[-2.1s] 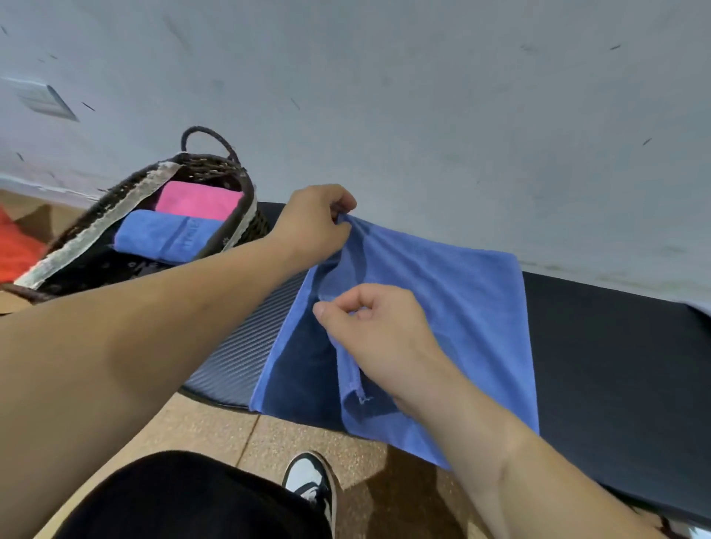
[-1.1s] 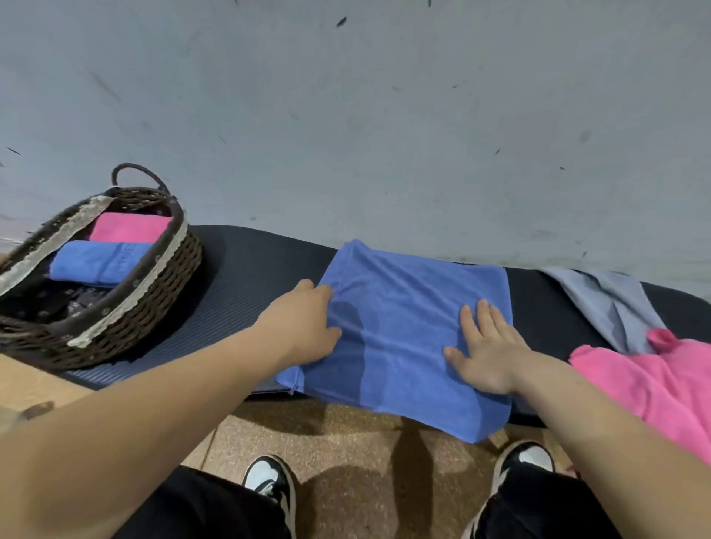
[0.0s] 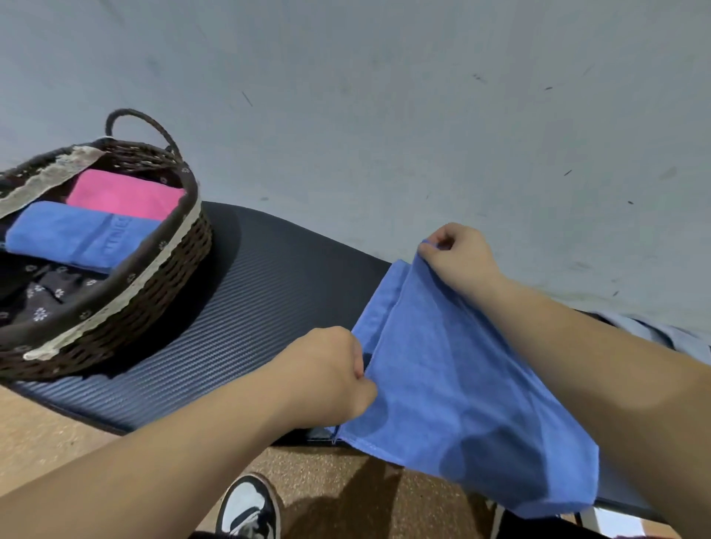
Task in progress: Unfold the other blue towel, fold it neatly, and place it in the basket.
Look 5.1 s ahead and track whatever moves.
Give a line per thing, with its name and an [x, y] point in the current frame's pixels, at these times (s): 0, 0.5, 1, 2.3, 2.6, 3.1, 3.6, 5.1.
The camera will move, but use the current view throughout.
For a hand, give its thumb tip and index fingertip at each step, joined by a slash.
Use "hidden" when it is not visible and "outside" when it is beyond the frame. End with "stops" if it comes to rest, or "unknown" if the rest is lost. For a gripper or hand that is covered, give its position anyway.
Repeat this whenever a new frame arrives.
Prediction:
blue towel: [455, 389] [438, 379] [441, 374] [475, 378] [477, 383] [495, 389] [486, 386] [506, 380]
left hand: [361, 378]/[342, 386] [328, 367]/[318, 373] [305, 353]/[302, 351] [465, 402]/[438, 332] [471, 396]/[439, 332] [477, 455]/[477, 379] [420, 463]/[450, 410] [464, 413]/[475, 411]
right hand: [426, 245]/[428, 249] [403, 248]/[404, 253] [436, 271]/[436, 249] [580, 347]/[593, 359] [594, 362]/[606, 371] [561, 410]/[561, 379] [490, 507]/[492, 400] [561, 460]/[582, 473]

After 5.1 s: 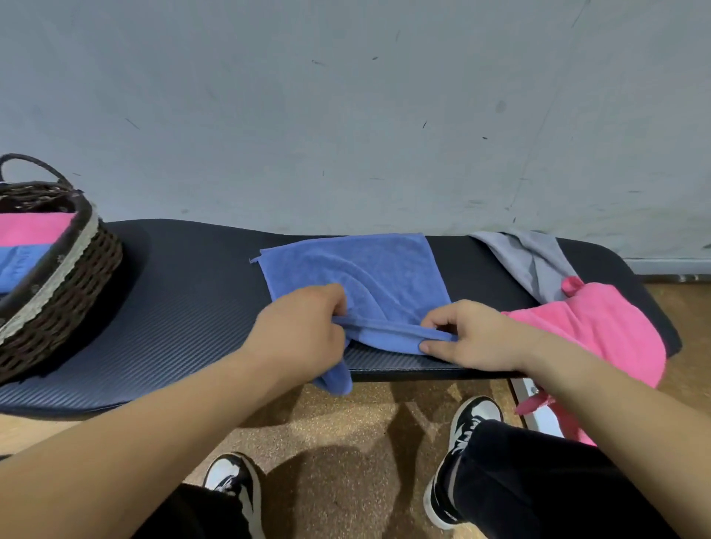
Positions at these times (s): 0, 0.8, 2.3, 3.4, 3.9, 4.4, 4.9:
blue towel: [361, 295] [343, 311] [353, 318] [357, 320] [359, 322] [340, 318] [360, 316]
left hand: [326, 325]/[334, 321] [288, 430]/[276, 384] [252, 283]/[253, 297] [261, 283]/[261, 291] [281, 298]/[279, 271] [273, 290]/[260, 290] [326, 250]/[312, 252]
right hand: [420, 345]/[435, 350] [439, 297]/[451, 333] [431, 245]/[437, 275] [434, 270]/[439, 290] [430, 271]/[433, 254] [386, 323]/[390, 275] [398, 298]/[405, 277]

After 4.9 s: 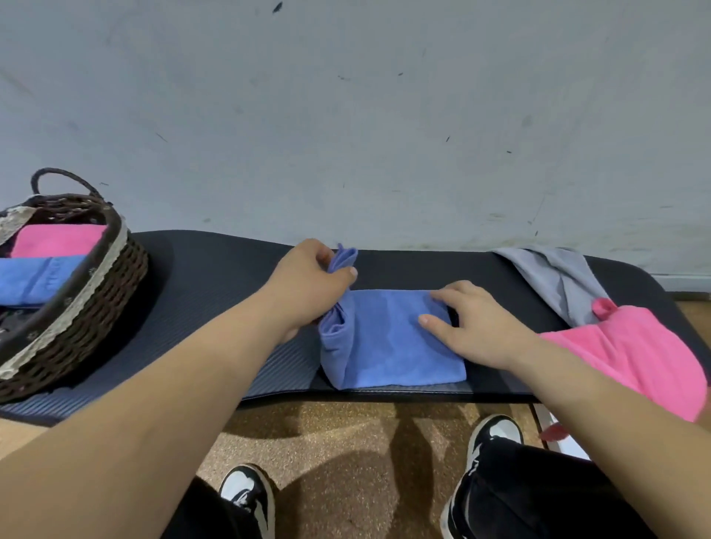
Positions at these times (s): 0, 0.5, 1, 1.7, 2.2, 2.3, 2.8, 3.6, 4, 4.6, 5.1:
blue towel: [383, 336] [398, 355] [405, 335] [393, 334] [398, 328] [400, 329] [410, 330] [360, 333] [316, 316] [55, 268] [77, 297]
left hand: [351, 268]/[337, 270] [435, 303]/[428, 291] [416, 356]/[409, 302] [375, 312]/[359, 308] [401, 298]/[398, 309] [403, 306]/[402, 312] [438, 338]/[426, 290] [354, 346]/[349, 312] [261, 349]/[254, 307] outside outside
right hand: [423, 317]/[429, 294] [438, 298]/[446, 321] [433, 311]/[442, 286] [424, 360]/[424, 291] [414, 356]/[415, 293] [418, 357]/[418, 292] [432, 295]/[425, 277] [402, 337]/[390, 307] [335, 323]/[334, 306] outside/[46, 260] [4, 266]/[1, 263]

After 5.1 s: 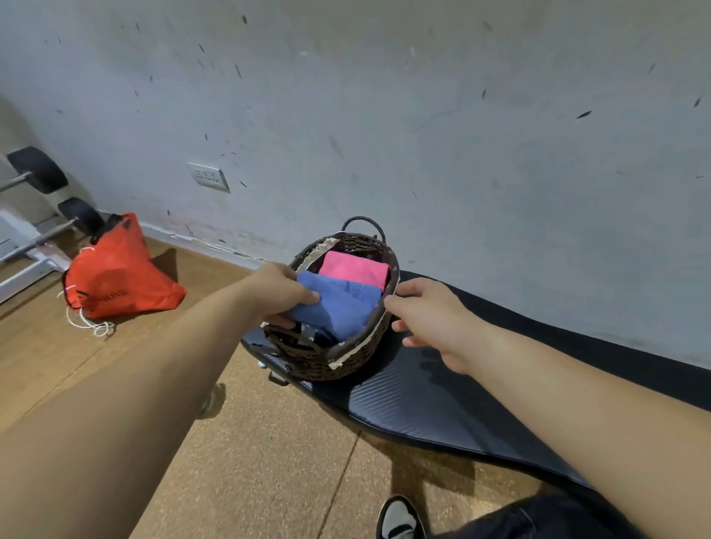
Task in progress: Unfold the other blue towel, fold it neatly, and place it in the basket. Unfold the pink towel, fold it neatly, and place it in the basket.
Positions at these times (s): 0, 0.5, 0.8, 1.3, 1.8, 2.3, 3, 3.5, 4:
blue towel: [331, 307] [338, 327] [341, 334] [316, 322] stops
left hand: [317, 301]/[306, 295] [317, 312]/[341, 295] [341, 324]/[345, 325] [423, 311]/[427, 315] outside outside outside outside [688, 430]/[652, 404]
right hand: [392, 303]/[386, 299] [403, 303]/[405, 298] [409, 308]/[407, 301] [497, 327]/[488, 331] outside outside outside outside outside

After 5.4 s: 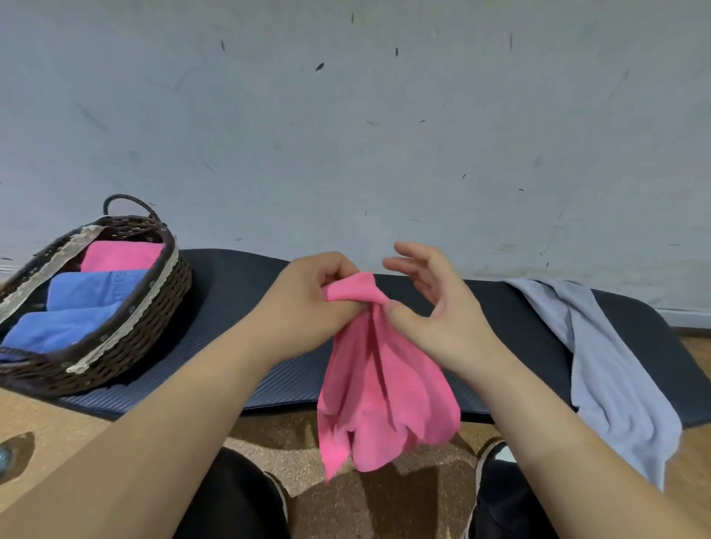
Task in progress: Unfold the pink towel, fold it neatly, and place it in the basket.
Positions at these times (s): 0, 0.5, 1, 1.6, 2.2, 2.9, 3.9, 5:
pink towel: [380, 378] [401, 359] [462, 398] [380, 340] [361, 345] [339, 329] [357, 333] [380, 341]
left hand: [357, 302]/[362, 297] [391, 330]/[386, 324] [353, 376]/[328, 371] [306, 262]/[314, 263] [229, 303]/[232, 285] [262, 286]/[248, 259] [256, 368]/[256, 326] [479, 406]/[470, 393]
right hand: [386, 312]/[390, 260] [440, 252]/[441, 270] [597, 286]/[595, 296] [507, 273]/[519, 285] [368, 327]/[376, 303] [331, 326]/[351, 290] [331, 399]/[325, 352] [502, 369]/[514, 375]

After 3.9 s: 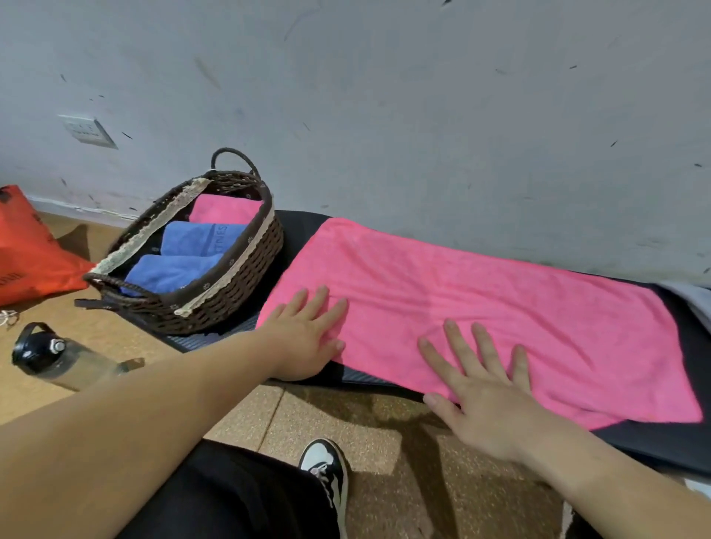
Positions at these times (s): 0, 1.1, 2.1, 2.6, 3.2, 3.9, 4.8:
pink towel: [472, 322] [462, 328] [458, 322] [447, 320] [516, 360] [463, 357] [431, 348]
left hand: [341, 340]/[343, 296] [616, 439]/[604, 419] [660, 435]/[654, 427] [694, 425]/[646, 445] outside [409, 357]/[361, 377] [335, 357]/[309, 363]
right hand: [424, 390]/[421, 336] [660, 399]/[675, 410] [662, 374]/[653, 394] [652, 305]/[652, 311] outside [458, 224]/[466, 229] [443, 287]/[461, 265]

